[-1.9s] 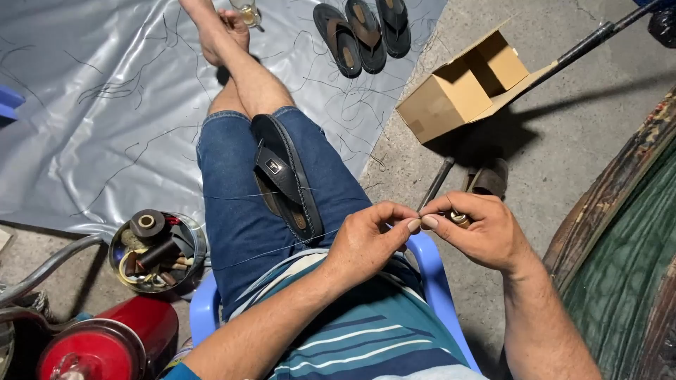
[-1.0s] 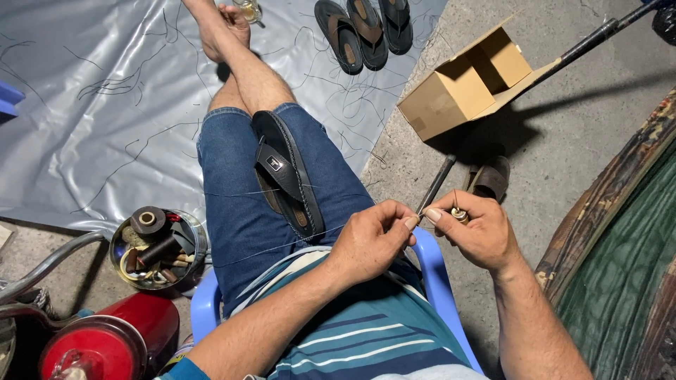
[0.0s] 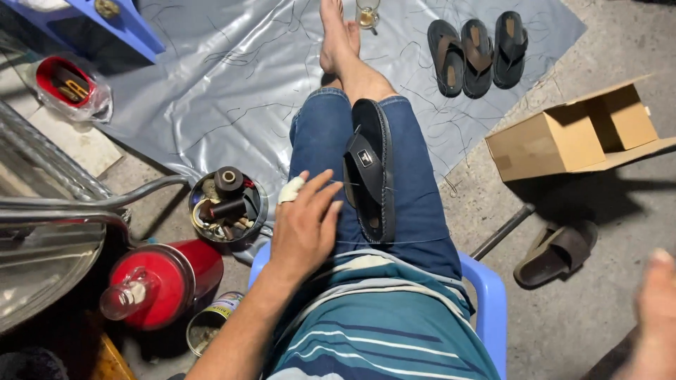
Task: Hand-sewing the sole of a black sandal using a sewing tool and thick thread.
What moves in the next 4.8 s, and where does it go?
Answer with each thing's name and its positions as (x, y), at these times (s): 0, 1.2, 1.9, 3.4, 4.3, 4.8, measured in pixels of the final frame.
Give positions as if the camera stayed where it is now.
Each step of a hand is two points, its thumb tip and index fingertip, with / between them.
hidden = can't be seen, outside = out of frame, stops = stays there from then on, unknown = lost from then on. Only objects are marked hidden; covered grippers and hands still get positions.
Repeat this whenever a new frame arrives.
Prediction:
black flip-flop sandal: (371, 170) (369, 147) stops
brass-handled sewing awl: hidden hidden hidden (426, 169) (440, 151) hidden
thick sewing thread: hidden hidden (365, 182) (392, 172) (395, 159) (389, 178)
left hand: (340, 207)/(343, 188) (384, 182)/(381, 180) (360, 186)/(365, 185) (386, 170)/(387, 163) (378, 165)/(383, 156) (380, 191)/(383, 185)

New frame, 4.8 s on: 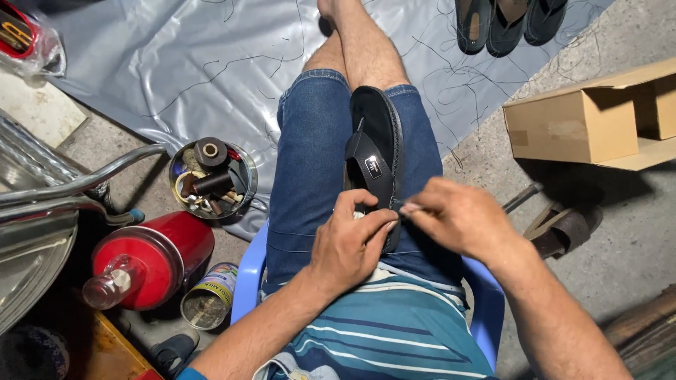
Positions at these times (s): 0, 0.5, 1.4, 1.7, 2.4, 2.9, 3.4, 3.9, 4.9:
black flip-flop sandal: (375, 167) (372, 171) (375, 171) (378, 169) (379, 237) (386, 185) (375, 185) (378, 185) (385, 166)
brass-handled sewing awl: hidden hidden (439, 196) (440, 195) (459, 316) (416, 226) (401, 222) (403, 220) hidden
thick sewing thread: (399, 205) (414, 202) (399, 196) (401, 192) (402, 210) (403, 225) (391, 224) hidden hidden
left hand: (388, 224)/(392, 216) (380, 227)/(391, 215) (371, 218)/(365, 192) (354, 220)/(375, 199) (349, 279)/(334, 233) (384, 232)/(370, 234) (376, 233)/(366, 239) (376, 231)/(372, 230) (414, 222)/(401, 197)
right hand: (410, 209)/(411, 208) (631, 171)/(601, 176) (408, 193)/(406, 188) (406, 194)/(406, 189) (434, 319)/(428, 306) (445, 244)/(414, 222) (430, 236)/(401, 217) (428, 235)/(403, 219) (432, 210)/(422, 204)

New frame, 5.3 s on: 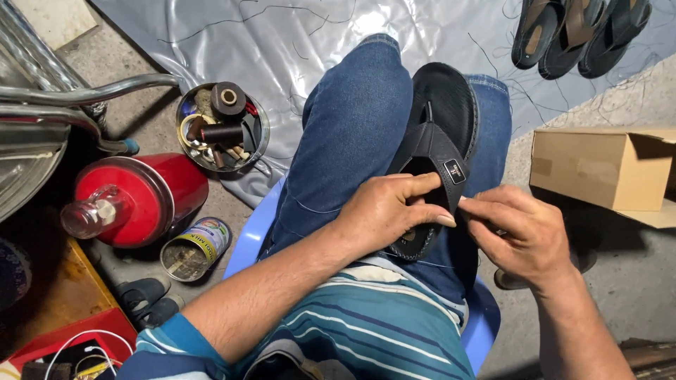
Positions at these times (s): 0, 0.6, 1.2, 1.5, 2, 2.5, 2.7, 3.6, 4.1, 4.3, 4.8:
black flip-flop sandal: (435, 156) (433, 168) (440, 173) (436, 175) (443, 179) (447, 181) (439, 183) (436, 184) (427, 180) (430, 178) (434, 188)
brass-handled sewing awl: hidden hidden (458, 218) (470, 224) (490, 235) (495, 249) (491, 250) (476, 254) (486, 235) (490, 234) (459, 229)
thick sewing thread: hidden hidden (418, 217) (430, 224) (450, 235) (451, 226) (448, 222) (438, 229) (440, 220) (441, 216) (354, 217)
left hand: (451, 223)/(440, 201) (428, 223)/(425, 206) (406, 214)/(415, 210) (415, 223)/(411, 210) (395, 220)/(428, 187) (437, 238)/(446, 232) (426, 248)/(433, 244) (397, 238)/(401, 231) (395, 228)/(400, 196) (397, 222)/(410, 210) (323, 203)/(318, 166)
right hand: (467, 215)/(460, 204) (461, 223)/(460, 210) (459, 231)/(451, 210) (455, 235)/(448, 212) (511, 268)/(484, 225) (462, 247)/(453, 231) (459, 239)/(455, 231) (444, 236)/(441, 231) (454, 220)/(450, 218) (456, 220)/(453, 219) (480, 251)/(464, 221)

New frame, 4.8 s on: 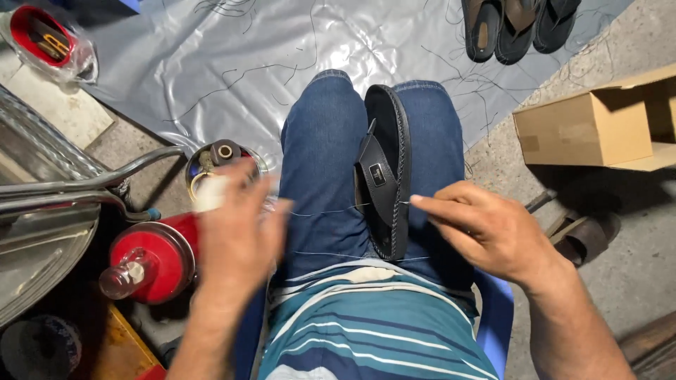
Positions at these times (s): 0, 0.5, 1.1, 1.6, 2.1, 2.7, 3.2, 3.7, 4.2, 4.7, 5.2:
brass-handled sewing awl: (415, 203) (405, 198) hidden hidden hidden (434, 204) (435, 202) (437, 200) (438, 198) (452, 202) (458, 216)
thick sewing thread: (322, 213) (396, 200) (385, 210) (375, 220) (393, 209) (412, 197) (405, 194) (431, 195) (402, 195) (409, 195) (335, 215)
left hand: (292, 206)/(281, 177) (386, 203)/(377, 214) (401, 211)/(394, 209) (357, 245)/(359, 245) (379, 209)/(369, 195) (410, 224)/(411, 200) (388, 226)/(397, 218) (373, 230)/(388, 221) (291, 240)/(312, 251) (363, 229)/(383, 208) (281, 208)/(284, 187)
right hand: (440, 218)/(416, 194) (438, 208)/(402, 193) (423, 214)/(409, 198) (415, 206)/(406, 194) (411, 208)/(406, 195) (478, 232)/(431, 202) (416, 209)/(413, 200) outside/(673, 159) (416, 191)/(412, 188) (420, 197)/(417, 194) (469, 225)/(444, 199)

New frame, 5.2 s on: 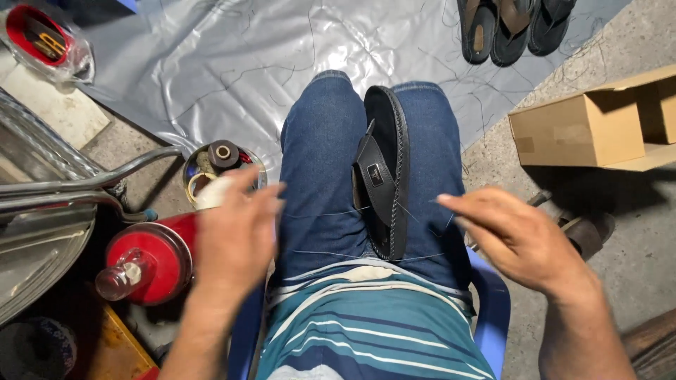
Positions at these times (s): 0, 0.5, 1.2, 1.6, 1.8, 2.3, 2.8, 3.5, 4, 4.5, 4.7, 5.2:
black flip-flop sandal: (382, 174) (383, 171) (390, 151) (392, 149) (390, 147) (386, 164) (385, 166) (382, 162) (381, 166) stops
brass-handled sewing awl: (454, 214) hidden hidden hidden hidden (414, 193) (426, 191) (442, 190) (450, 220) (466, 210) (459, 208) (444, 204)
thick sewing thread: (333, 213) hidden hidden hidden hidden (370, 211) (391, 206) (419, 200) (404, 204) (414, 205) (431, 191) (404, 196)
left hand: (279, 206)/(282, 186) (381, 218)/(376, 178) (425, 203)/(413, 168) (423, 201)/(411, 168) (420, 202)/(407, 166) (345, 229)/(349, 224) (375, 204)/(367, 193) (393, 225)/(389, 177) (390, 213)/(393, 208) (388, 223)/(394, 219) (378, 225)/(386, 219) (344, 258)/(355, 266)
right hand: (465, 224)/(440, 198) (438, 209)/(406, 192) (438, 187)/(432, 178) (438, 186)/(431, 178) (426, 182)/(427, 181) (422, 202)/(409, 188) (414, 204)/(403, 189) (475, 214)/(437, 185) (422, 210)/(416, 214) (449, 217)/(448, 214) (494, 194)/(489, 187) (412, 202)/(409, 196)

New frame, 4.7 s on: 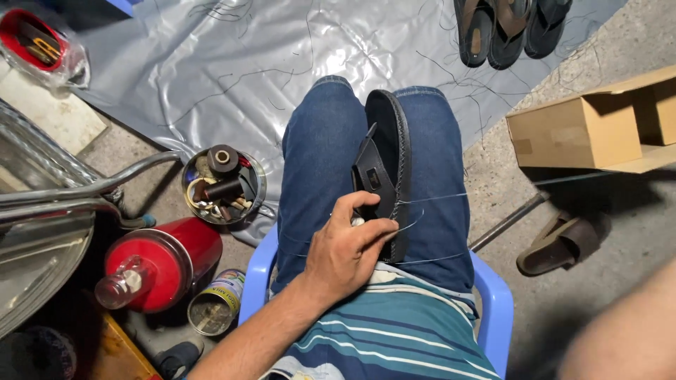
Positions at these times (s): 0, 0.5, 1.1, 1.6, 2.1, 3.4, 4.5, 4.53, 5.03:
brass-handled sewing awl: (464, 215) (449, 211) (452, 199) (436, 198) (419, 197) hidden (415, 203) (415, 203) (472, 180)
thick sewing thread: (435, 197) (409, 203) (411, 196) (318, 207) (409, 197) hidden (377, 217) (377, 219) (436, 189)
left hand: (385, 233)/(392, 227) (353, 268)/(363, 275) (371, 222)/(384, 205) (266, 217)/(247, 205) (392, 190)/(385, 203) (405, 219)/(408, 215) (371, 211)/(366, 199) (372, 211)/(362, 196) (369, 211)/(368, 204)
right hand: (498, 201)/(493, 194) (417, 209)/(414, 203) (419, 196)/(418, 194) (447, 216)/(429, 185) (443, 212)/(417, 193) (421, 204)/(419, 193) (416, 209)/(412, 203) (416, 210)/(411, 205) (509, 204)/(466, 176)

